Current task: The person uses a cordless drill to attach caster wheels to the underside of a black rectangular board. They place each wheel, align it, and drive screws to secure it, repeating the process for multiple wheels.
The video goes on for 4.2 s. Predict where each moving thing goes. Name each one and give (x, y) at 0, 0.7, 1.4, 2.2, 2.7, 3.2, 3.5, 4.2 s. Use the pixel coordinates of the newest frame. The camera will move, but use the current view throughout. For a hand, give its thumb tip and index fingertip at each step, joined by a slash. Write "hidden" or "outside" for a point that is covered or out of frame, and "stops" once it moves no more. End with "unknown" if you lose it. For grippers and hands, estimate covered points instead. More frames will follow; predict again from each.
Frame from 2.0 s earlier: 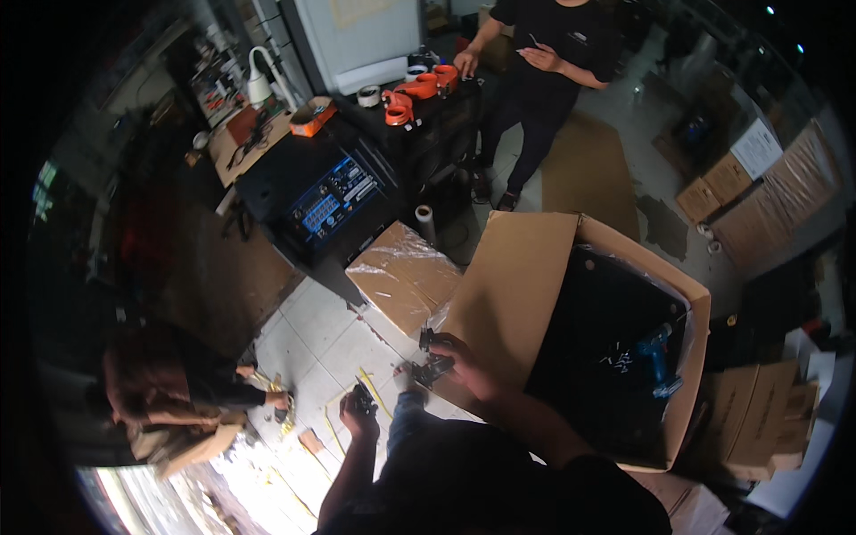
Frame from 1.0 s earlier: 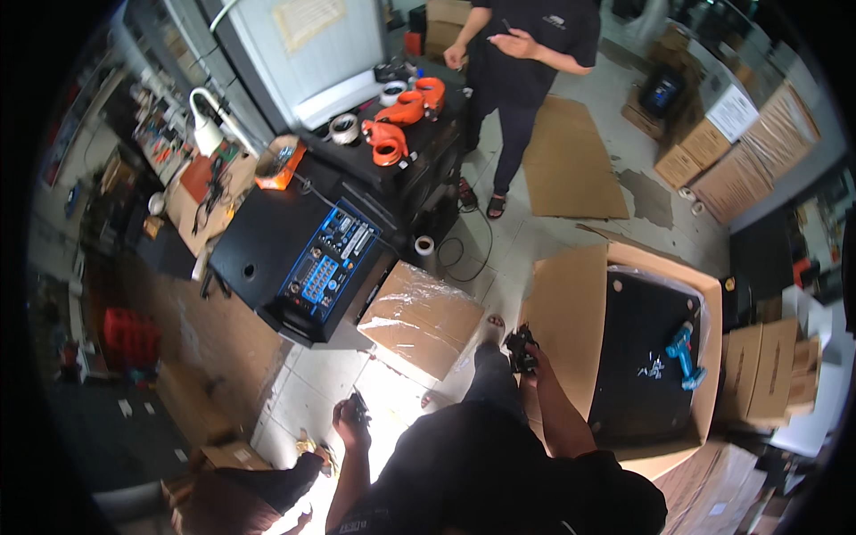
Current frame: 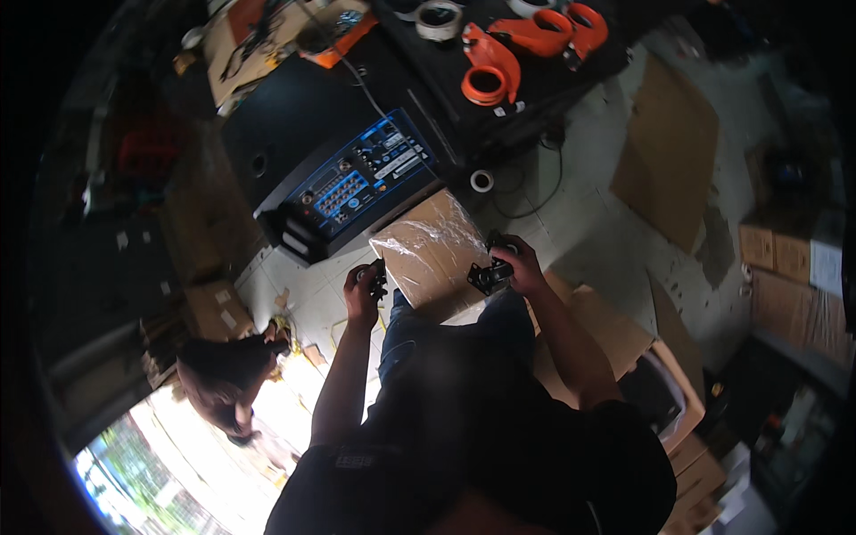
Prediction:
black swivel caster wheel: (376, 278) (444, 234) (498, 152) (498, 127) stops
black swivel caster wheel: (502, 246) (518, 213) (569, 243) (560, 171) (550, 115) (535, 100) (535, 97) (548, 105)
black swivel caster wheel: (490, 276) (487, 231) (543, 245) (533, 173) (505, 176) (500, 197) (498, 194) (533, 154)
left hand: (373, 275)/(371, 263) (428, 225)/(438, 225) (492, 142)/(490, 143) (512, 169)/(506, 166) (503, 171)/(506, 168) (501, 189)/(503, 190) (499, 186)/(501, 186) (522, 143)/(527, 142)
right hand: (493, 259)/(493, 240) (507, 211)/(509, 205) (562, 239)/(563, 239) (546, 167)/(552, 169) (539, 120)/(551, 107) (536, 104)/(539, 101) (534, 103)/(540, 94) (531, 159)/(538, 146)

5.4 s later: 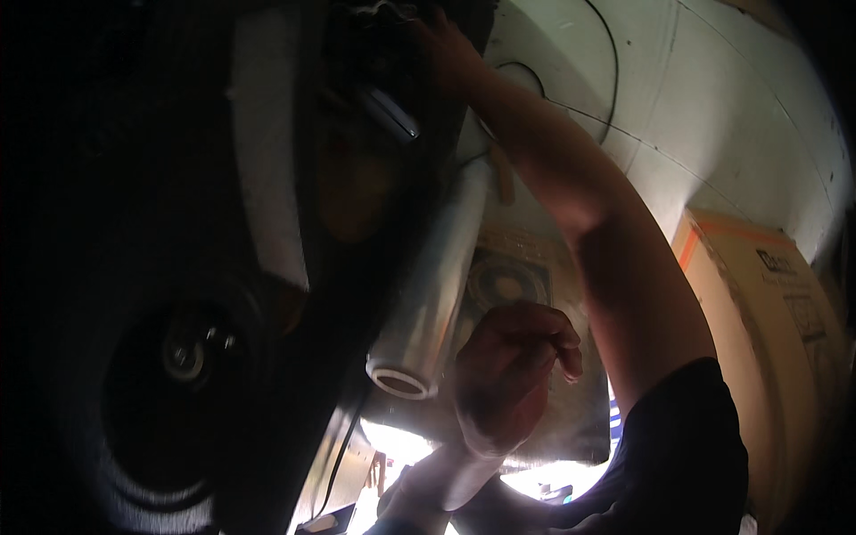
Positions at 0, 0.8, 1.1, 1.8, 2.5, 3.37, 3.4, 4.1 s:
caster wheel with mounting plate: hidden hidden (482, 95) (494, 357) hidden hidden hidden hidden
caster wheel with mounting plate: hidden hidden (498, 51) (560, 380) hidden hidden hidden hidden
left hand: (546, 356)/(544, 316) (558, 365)/(545, 321) (503, 336)/(509, 280) (480, 349)/(534, 305) unknown
right hand: (414, 50)/(409, 18) (419, 34)/(411, 14) (517, 72)/(487, 44) (667, 425)/(583, 367) (423, 68)/(428, 50) (429, 88)/(430, 79) (429, 94)/(432, 86) (492, 76)/(474, 78)

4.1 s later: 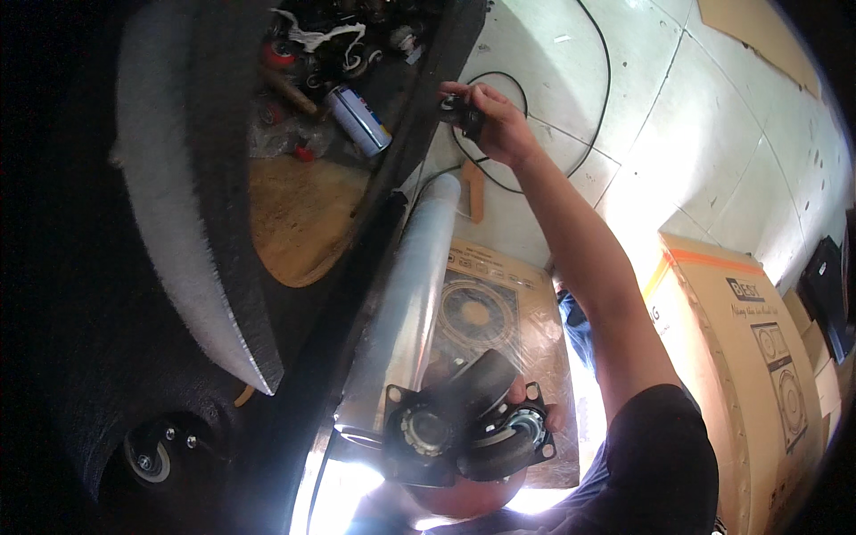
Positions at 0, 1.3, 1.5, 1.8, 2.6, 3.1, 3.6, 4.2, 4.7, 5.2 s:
caster wheel with mounting plate: hidden hidden hidden hidden outside outside hidden (751, 530) (750, 533) hidden
caster wheel with mounting plate: hidden hidden hidden hidden outside outside outside (743, 531) outside outside
caster wheel with mounting plate: (460, 114) hidden hidden (363, 74) outside outside outside outside stops
large open cardboard box: (742, 354) (742, 354) (742, 354) (742, 354) (742, 354) (742, 354) (742, 354) (742, 354) (742, 354) (697, 359)
black rectangular speaker cabinet: hidden hidden hidden hidden (713, 534) (713, 534) (713, 534) (713, 534) (713, 534) (706, 509)
right hand: (475, 88)/(455, 88) (352, 94)/(361, 76) (361, 68)/(358, 52) (371, 88)/(366, 74) outside outside outside outside outside (638, 530)/(630, 519)

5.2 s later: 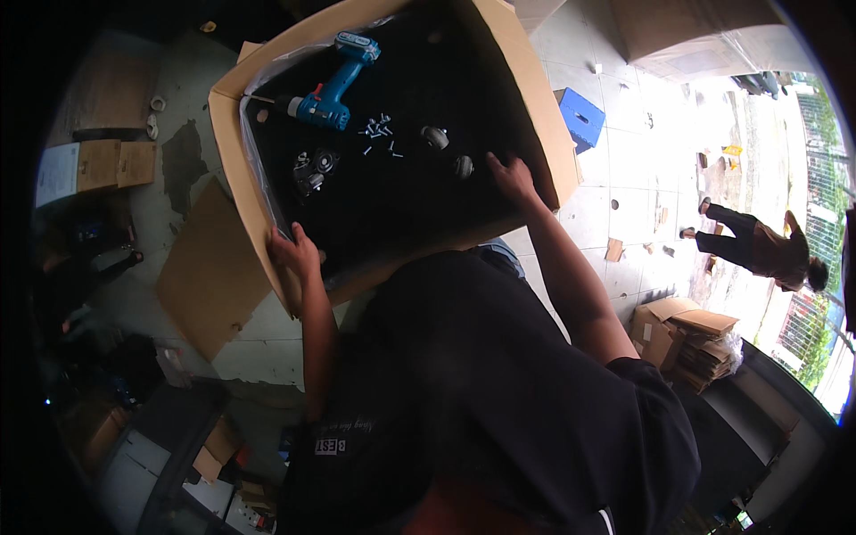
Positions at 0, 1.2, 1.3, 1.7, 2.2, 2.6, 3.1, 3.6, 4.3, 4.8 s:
caster wheel with mounting plate: (435, 136) (435, 136) (435, 136) (435, 136) (435, 136) (435, 136) (435, 136) (432, 134) (449, 35) (428, 39)
large open cardboard box: (395, 147) (399, 153) (398, 155) (410, 168) (402, 157) (390, 152) stops
left hand: (295, 221)/(271, 225) (353, 256)/(301, 223) (354, 275)/(309, 227) (350, 261)/(300, 255) (318, 232)/(314, 232) (295, 210)/(304, 216) (298, 208)/(302, 218) (295, 211)/(302, 224) (297, 206)/(300, 215) (302, 207)/(305, 216)
right hand: (489, 158)/(507, 148) (474, 183)/(480, 141) (473, 195)/(493, 143) (492, 188)/(507, 180) (496, 190)/(502, 180) (428, 33)/(424, 21) (415, 27)/(401, 24) (440, 133)/(441, 112) (432, 41)/(453, 29) (437, 165)/(442, 147)

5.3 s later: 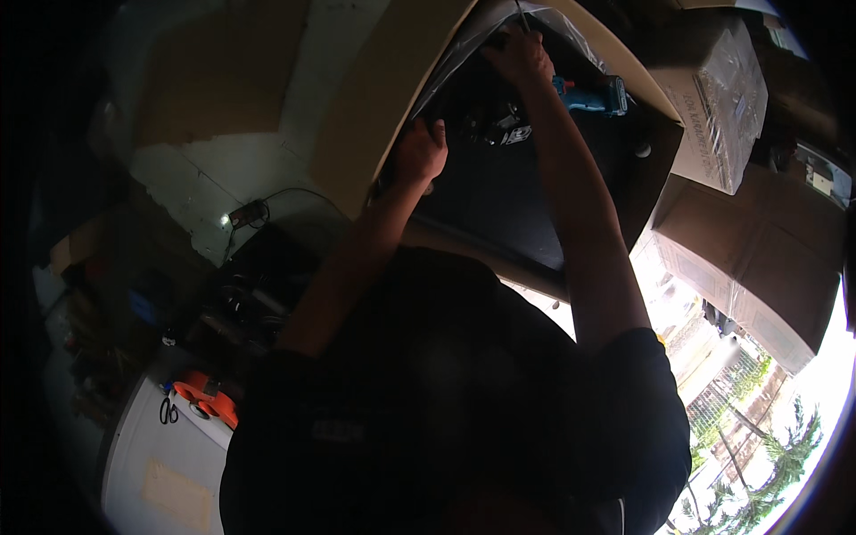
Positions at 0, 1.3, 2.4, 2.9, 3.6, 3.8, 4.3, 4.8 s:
caster wheel with mounting plate: (494, 128) (438, 171) (425, 189) (426, 186) (434, 191) stops
caster wheel with mounting plate: (516, 132) (464, 179) (487, 202) (487, 202) (476, 197) (500, 216) (534, 245) (567, 254)
caster wheel with mounting plate: (498, 43) hidden hidden hidden (518, 46) stops
left hand: (441, 121)/(422, 124) (433, 186)/(446, 152) (418, 166)/(408, 147) (417, 162)/(409, 145) (430, 164)/(434, 143) (491, 239)/(511, 190) (517, 251)/(538, 221) (546, 250)/(564, 240)
right hand: (490, 47)/(510, 30) (453, 189)/(483, 168) (429, 203)/(442, 188) (430, 203)/(442, 183) (495, 194)/(493, 189) (517, 200)/(510, 198) (550, 242)/(540, 241) (598, 282)/(603, 280)

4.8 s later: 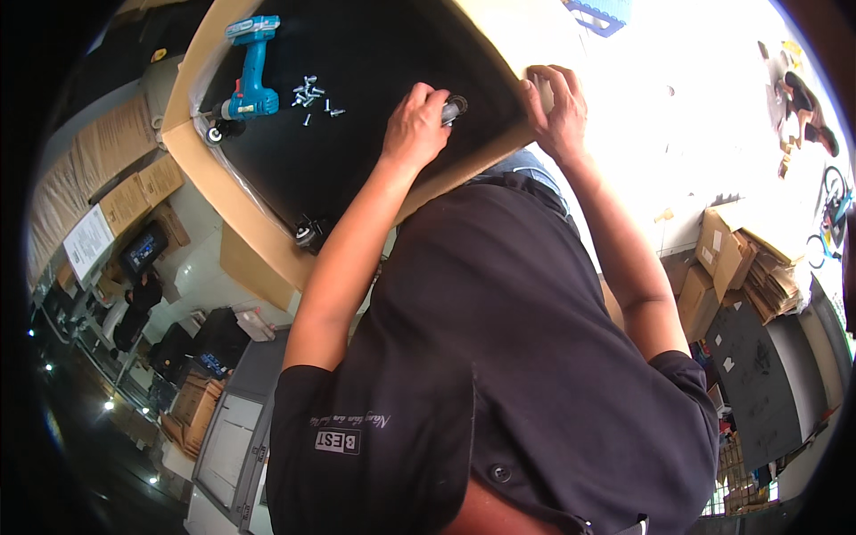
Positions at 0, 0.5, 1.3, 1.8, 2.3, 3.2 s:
teal cordless drill: (250, 75) (250, 75) (250, 75) (250, 75) (265, 75) (588, 146)
small silver screws: (310, 96) (310, 96) (310, 96) (310, 96) (321, 91) (328, 88)
left hand: (447, 126)/(447, 95) (449, 123)/(440, 103) (451, 124)/(441, 97) (407, 135)/(393, 114) (342, 105)/(314, 85) (337, 85)/(333, 81)
right hand: (525, 83)/(533, 69) (527, 85)/(530, 68) (531, 84)/(529, 69) (412, 79)/(398, 61) (273, 71)/(252, 79) (567, 166)/(576, 139)

